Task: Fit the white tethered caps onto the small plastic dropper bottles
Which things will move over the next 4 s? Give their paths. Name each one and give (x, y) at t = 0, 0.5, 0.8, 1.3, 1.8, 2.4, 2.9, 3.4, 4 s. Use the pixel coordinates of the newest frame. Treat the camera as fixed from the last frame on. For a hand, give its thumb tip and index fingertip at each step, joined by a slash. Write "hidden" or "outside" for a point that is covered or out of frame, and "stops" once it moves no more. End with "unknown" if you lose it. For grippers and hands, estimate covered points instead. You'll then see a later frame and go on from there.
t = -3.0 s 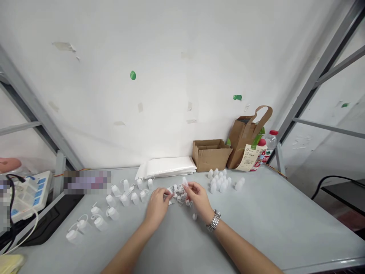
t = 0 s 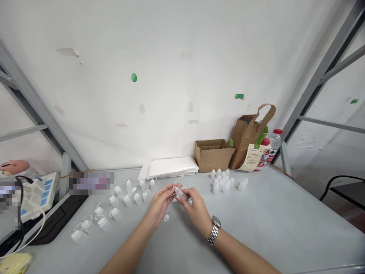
right hand: (180, 197)/(179, 194) (180, 199)/(179, 198) stops

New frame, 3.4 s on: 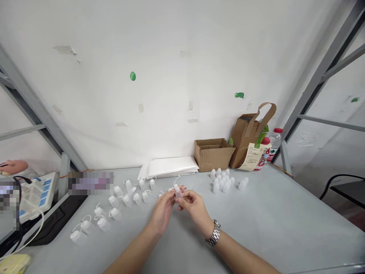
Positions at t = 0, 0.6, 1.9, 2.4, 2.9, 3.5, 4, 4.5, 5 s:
left hand: (174, 191)/(181, 187) (175, 191)/(181, 186) (180, 196)/(184, 184) (177, 195)/(182, 184) (175, 192)/(183, 187) (175, 193)/(183, 189) (177, 195)/(184, 187) stops
right hand: (176, 198)/(179, 199) (175, 200)/(178, 199) (178, 202)/(180, 203) (179, 200)/(179, 202) (178, 201)/(182, 202) (178, 202)/(181, 202) (181, 200)/(181, 202) stops

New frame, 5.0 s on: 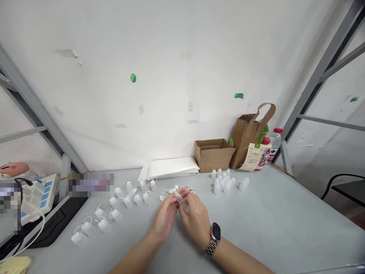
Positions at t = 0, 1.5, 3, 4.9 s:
small translucent dropper bottle: (181, 200) (179, 197) (189, 183) hidden
left hand: (177, 197)/(184, 187) (177, 191)/(184, 187) (175, 190)/(177, 188) (185, 214)/(184, 206)
right hand: (183, 202)/(181, 203) (175, 205)/(178, 205) (185, 189)/(184, 191) unknown

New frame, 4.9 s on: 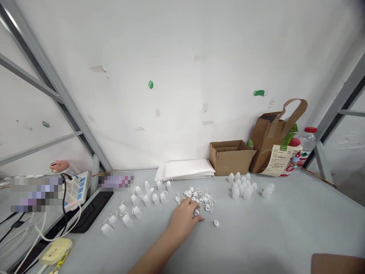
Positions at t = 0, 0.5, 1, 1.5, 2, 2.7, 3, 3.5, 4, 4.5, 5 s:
left hand: (202, 217)/(201, 209) (202, 215)/(201, 211) (194, 198)/(198, 195) (187, 187)/(189, 189) (188, 189)/(190, 189) (193, 191)/(194, 190) (194, 192)/(193, 192) (194, 193)/(195, 191) (191, 190)/(193, 189) stops

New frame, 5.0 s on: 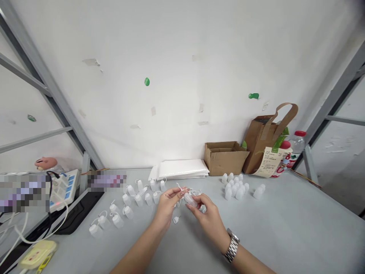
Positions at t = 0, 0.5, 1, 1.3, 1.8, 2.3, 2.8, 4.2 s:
small translucent dropper bottle: (190, 199) (190, 197) (188, 197) (189, 197) (189, 198) (191, 199) (192, 200) (196, 195)
left hand: (185, 191)/(185, 189) (184, 189)/(184, 187) (183, 189)/(183, 188) (184, 190)/(184, 189) (184, 190)/(184, 189) (185, 192)/(185, 191) (190, 196)/(188, 191) (172, 181)/(175, 178)
right hand: (189, 202)/(190, 202) (189, 199)/(190, 199) (190, 197)/(189, 199) (191, 196)/(191, 205) (189, 199)/(190, 200) (195, 194)/(192, 208) (196, 193)/(195, 209) (196, 195)/(195, 196)

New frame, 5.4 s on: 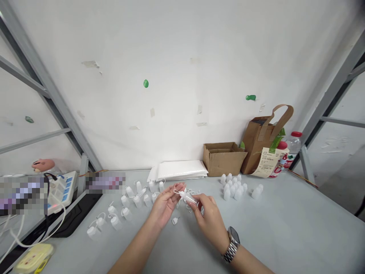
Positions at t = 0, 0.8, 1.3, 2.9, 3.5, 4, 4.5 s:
small translucent dropper bottle: (189, 199) (189, 201) (189, 199) (189, 200) (158, 211) (137, 217) (135, 219)
white tethered cap: (182, 193) (182, 195) (182, 192) (182, 194) (154, 205) (135, 213) (134, 214)

